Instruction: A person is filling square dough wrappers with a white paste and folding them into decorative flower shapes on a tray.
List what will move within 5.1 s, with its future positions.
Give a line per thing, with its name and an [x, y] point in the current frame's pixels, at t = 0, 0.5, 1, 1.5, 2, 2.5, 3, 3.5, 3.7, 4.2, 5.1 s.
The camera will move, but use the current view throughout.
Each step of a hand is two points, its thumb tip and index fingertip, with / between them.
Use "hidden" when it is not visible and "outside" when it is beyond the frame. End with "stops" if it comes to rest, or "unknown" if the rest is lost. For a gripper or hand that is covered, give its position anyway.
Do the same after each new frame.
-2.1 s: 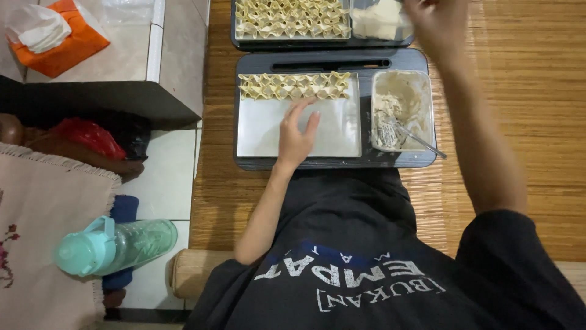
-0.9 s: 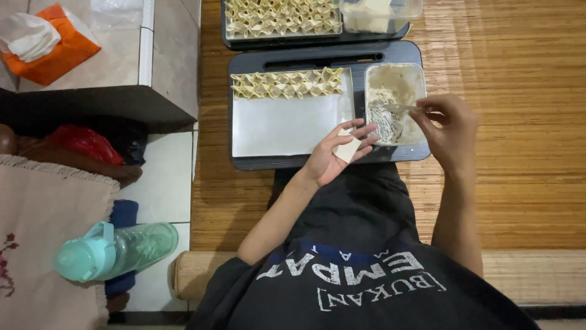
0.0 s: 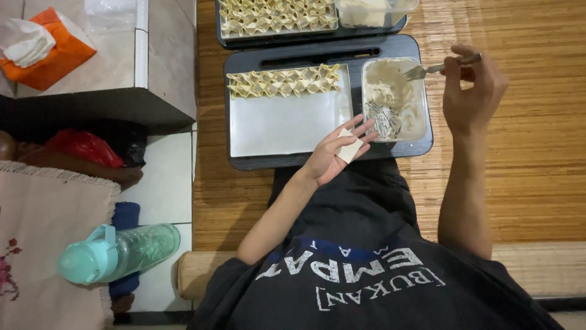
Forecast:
metal fork: [440, 67] [419, 71] [429, 76] [450, 71] [418, 78] [430, 79] [447, 73] [426, 80] [426, 80] [428, 78] [460, 41]
square dough wrapper: [348, 147] [347, 147] [346, 146] [345, 145] [345, 146] [346, 146] [347, 146] [346, 144] [346, 144] [346, 144] [338, 80]
left hand: [352, 142]/[363, 117] [352, 141]/[362, 117] [350, 139]/[361, 118] [349, 139]/[360, 118] [351, 137]/[358, 116] [353, 138]/[360, 117] [350, 139]/[360, 118] [350, 137]/[358, 116] [352, 136]/[358, 115] [352, 135]/[359, 114] [327, 68]/[338, 34]
right hand: [447, 56]/[452, 46] [419, 60]/[418, 49] [438, 65]/[436, 59] [475, 65]/[469, 61] [425, 69]/[419, 68] [441, 68]/[434, 66] [474, 65]/[468, 61] [436, 69]/[432, 65] [441, 69]/[433, 67] [446, 66]/[441, 67] [503, 61]/[496, 49]

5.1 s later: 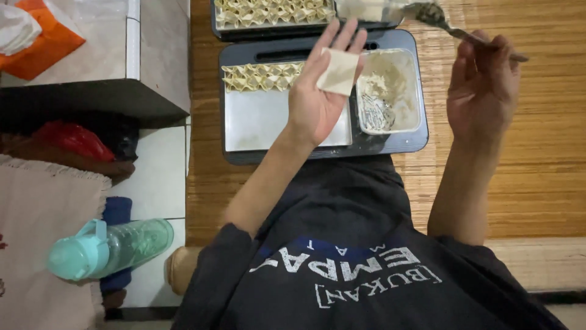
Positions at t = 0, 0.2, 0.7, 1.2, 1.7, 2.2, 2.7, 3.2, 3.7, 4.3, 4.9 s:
metal fork: [462, 34] [430, 47] [416, 43] [392, 47] [410, 42] [468, 56] [457, 65] [423, 72] [418, 72] [430, 66] [419, 68]
square dough wrapper: [338, 72] [336, 53] [335, 55] [332, 53] [326, 53] [325, 93] [336, 119] [340, 119] stops
left hand: [327, 58]/[338, 24] [319, 34]/outside [315, 39]/outside [309, 37]/outside [305, 38]/[317, 7] [314, 76]/[322, 48] [331, 106]/[336, 87] [336, 106]/[344, 89] [341, 109]/[345, 91] [341, 114]/[347, 95] [342, 113]/[349, 94]
right hand: [504, 54]/[498, 42] [474, 58]/[471, 51] [456, 39]/[448, 22] [434, 40]/[429, 27] [457, 36]/[452, 28] [522, 48]/[522, 39] [488, 56]/[485, 45] [442, 62]/[437, 57] [437, 64]/[430, 62] [447, 59]/[445, 57] [431, 59]/[430, 56]

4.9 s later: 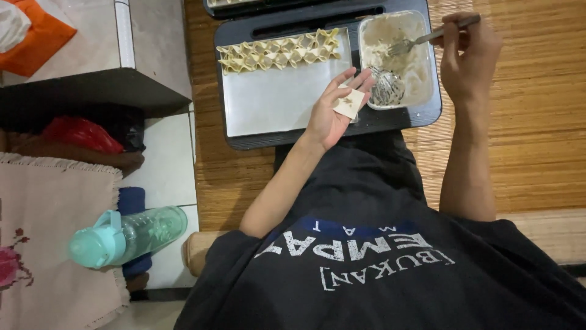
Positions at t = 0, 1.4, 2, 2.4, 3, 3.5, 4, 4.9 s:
metal fork: [431, 36] [473, 20] [436, 19] [467, 8] [404, 34] [404, 30] [448, 10] [411, 77]
square dough wrapper: [348, 102] [347, 102] [337, 37] [351, 43] [345, 39] [345, 39] [331, 35] [310, 44]
left hand: [347, 93]/[354, 71] [346, 93]/[353, 70] [325, 31]/outside [329, 35]/outside [323, 29]/outside [324, 29]/outside [306, 26]/outside [277, 41]/outside
right hand: [445, 25]/[443, 22] [510, 8]/[503, 12] [503, 16]/[489, 8] [509, 8]/outside [465, 22]/[465, 14] [464, 19]/[465, 11] [507, 17]/[502, 4] [435, 85]/[428, 82]

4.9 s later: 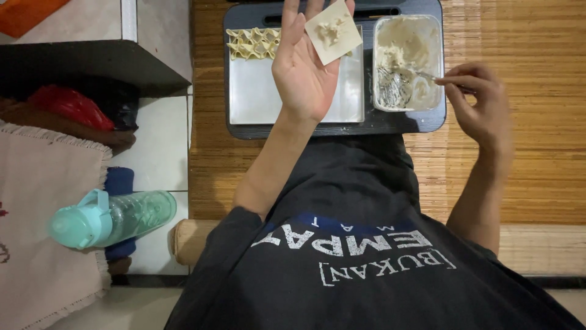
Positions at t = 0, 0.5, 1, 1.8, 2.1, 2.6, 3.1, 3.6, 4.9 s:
metal fork: [433, 78] [431, 87] [453, 98] stops
square dough wrapper: [332, 32] [342, 71] [336, 83] [349, 81] [344, 80] [343, 75] [351, 57] [352, 59] [349, 47]
left hand: [300, 24]/outside [327, 62]/[321, 15] [329, 76]/[317, 34] [347, 101]/[325, 49] [343, 96]/[318, 48] [344, 96]/[316, 46] [347, 86]/[325, 29] [350, 85]/[335, 34] [352, 57]/[339, 25]
right hand: [446, 88]/[440, 85] [420, 91]/[421, 76] [357, 81]/[354, 67] [367, 64]/[365, 57] [362, 64]/[358, 56] [360, 62]/[355, 53] [368, 43]/[366, 33] [367, 44]/[368, 30] [360, 45]/[370, 42]

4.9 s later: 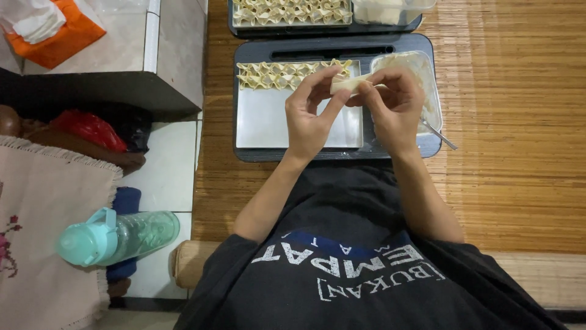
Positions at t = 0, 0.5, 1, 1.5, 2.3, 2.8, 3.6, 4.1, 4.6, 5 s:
square dough wrapper: [349, 84] [350, 84] [351, 86] [346, 87] [342, 76] [349, 68] [353, 71] [359, 71] [357, 78] [352, 86]
left hand: [352, 93]/[340, 67] [351, 90]/[338, 66] [352, 89]/[350, 73] [355, 93]/[344, 63] [343, 87]/[331, 77] [345, 90]/[335, 70] [353, 89]/[344, 70] [342, 90]/[339, 66] [363, 112]/[335, 51] [358, 112]/[339, 66]
right hand: [358, 83]/[368, 81] [357, 84]/[369, 79] [355, 86]/[366, 85] [355, 88]/[366, 86] [346, 101]/[354, 97] [352, 99]/[352, 91] [357, 81]/[362, 79] [380, 75]/[376, 71] [379, 77]/[377, 75] [369, 87]/[371, 86]

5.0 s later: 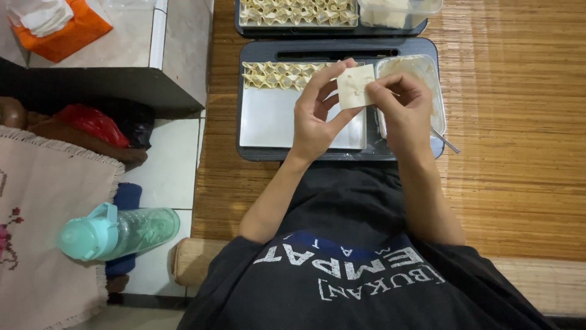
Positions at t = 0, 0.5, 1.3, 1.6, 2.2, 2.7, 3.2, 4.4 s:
left hand: [362, 114]/[345, 67] [360, 100]/[347, 68] [366, 109]/[358, 65] [365, 98]/[358, 66] [364, 98]/[349, 55] [364, 98]/[349, 54] [364, 100]/[350, 58] [363, 98]/[349, 66]
right hand: [374, 89]/[376, 88] [376, 82]/[378, 77] [373, 94]/[386, 87] [371, 89]/[384, 82] [367, 90]/[385, 85] [372, 94]/[386, 90] [392, 89]/[391, 84] [377, 100]/[385, 79]

